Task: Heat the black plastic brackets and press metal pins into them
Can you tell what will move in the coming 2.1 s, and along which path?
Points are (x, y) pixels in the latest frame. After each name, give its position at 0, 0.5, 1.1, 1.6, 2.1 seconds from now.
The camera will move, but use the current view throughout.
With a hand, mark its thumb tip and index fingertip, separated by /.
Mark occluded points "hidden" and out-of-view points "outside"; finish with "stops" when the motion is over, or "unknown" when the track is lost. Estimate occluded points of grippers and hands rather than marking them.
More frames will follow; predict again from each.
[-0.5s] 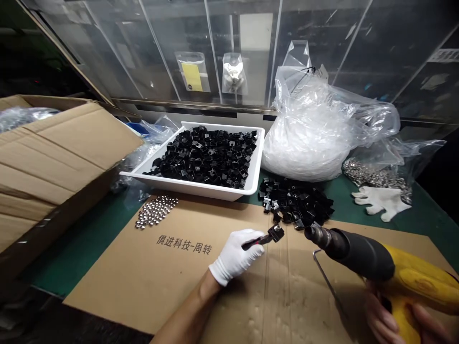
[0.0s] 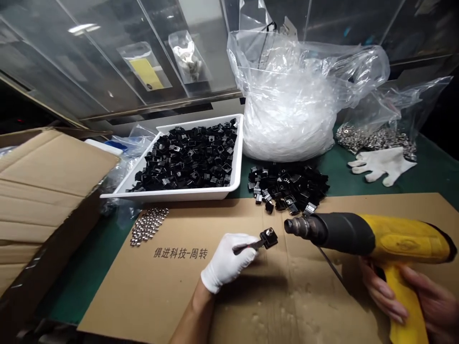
yellow and black heat gun: (380, 239) (370, 241) (366, 239) stops
left hand: (257, 248)/(255, 262) (258, 251)/(257, 249) (257, 249)/(255, 239) (257, 247)/(253, 237) (256, 244)/(251, 235)
right hand: (397, 269)/(370, 271) (392, 272)/(366, 275) (389, 273)/(364, 271) (389, 273)/(361, 267) (389, 273)/(360, 264)

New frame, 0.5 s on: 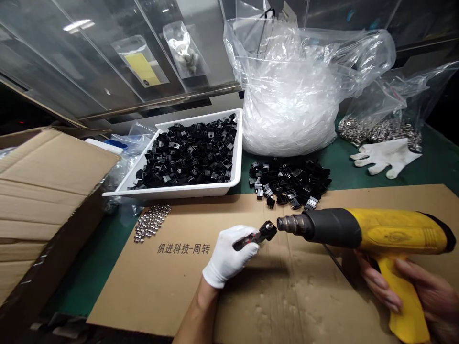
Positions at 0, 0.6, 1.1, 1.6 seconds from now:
left hand: (260, 244)/(259, 242) (259, 242)/(257, 233) (259, 240)/(255, 231) (257, 237)/(253, 229)
right hand: (395, 263)/(368, 266) (392, 264)/(367, 262) (392, 264)/(363, 258) (392, 263)/(362, 255)

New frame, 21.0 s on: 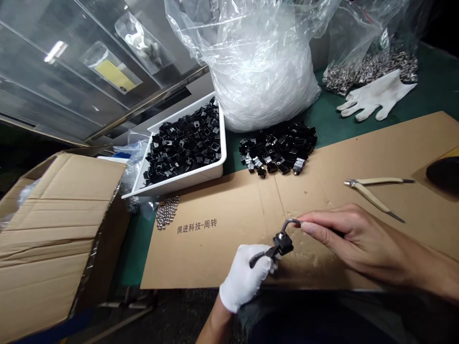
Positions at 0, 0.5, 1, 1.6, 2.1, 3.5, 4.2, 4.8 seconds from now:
dark red-handled pliers: (267, 254) (270, 254) (269, 252) (267, 244) (267, 237) (262, 231) (267, 234) (265, 242)
black plastic bracket: (283, 244) (289, 243) (285, 241) (277, 229) (273, 223) (265, 216) (272, 218) (278, 228)
L-shaped metal hex key: (300, 224) (306, 230) (303, 231) (295, 223) (290, 218) (280, 217) (285, 220) (301, 224)
small metal pin: (280, 236) (286, 236) (283, 234) (277, 223) (274, 218) (267, 211) (275, 213) (284, 223)
left hand: (271, 257)/(278, 269) (277, 258)/(277, 273) (274, 256)/(275, 270) (270, 247)/(275, 265) (268, 241)/(272, 264) (264, 235)/(270, 259) (268, 241)/(273, 263) (269, 246)/(261, 263)
right hand: (305, 232)/(295, 234) (311, 237)/(303, 241) (308, 240)/(312, 257) (300, 226)/(294, 242) (295, 221)/(286, 237) (285, 225)/(275, 238) (288, 226)/(282, 243) (304, 224)/(300, 244)

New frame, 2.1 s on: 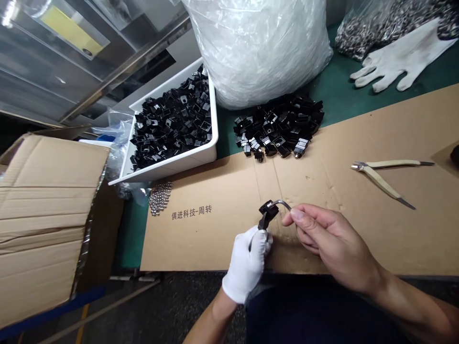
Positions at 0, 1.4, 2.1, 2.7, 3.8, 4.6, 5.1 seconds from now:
dark red-handled pliers: (263, 225) (258, 219) (263, 222) (260, 230) (260, 230) (262, 230) (240, 226)
black plastic bracket: (269, 210) (261, 204) (269, 205) (275, 216) (275, 214) (275, 215) (246, 210)
L-shaped metal hex key: (288, 207) (278, 206) (283, 209) (301, 213) (306, 214) (310, 217) (303, 222)
small metal pin: (270, 205) (263, 198) (271, 200) (281, 211) (289, 217) (292, 219) (287, 218)
left hand: (263, 230)/(268, 252) (259, 224)/(265, 247) (264, 229)/(268, 251) (264, 234)/(256, 251) (264, 234)/(258, 252) (263, 235)/(259, 252) (241, 233)/(251, 246)
right hand: (294, 212)/(283, 227) (282, 215)/(272, 228) (286, 217)/(279, 233) (304, 214)/(298, 234) (311, 212)/(311, 234) (313, 216)/(313, 237) (305, 217)/(301, 238)

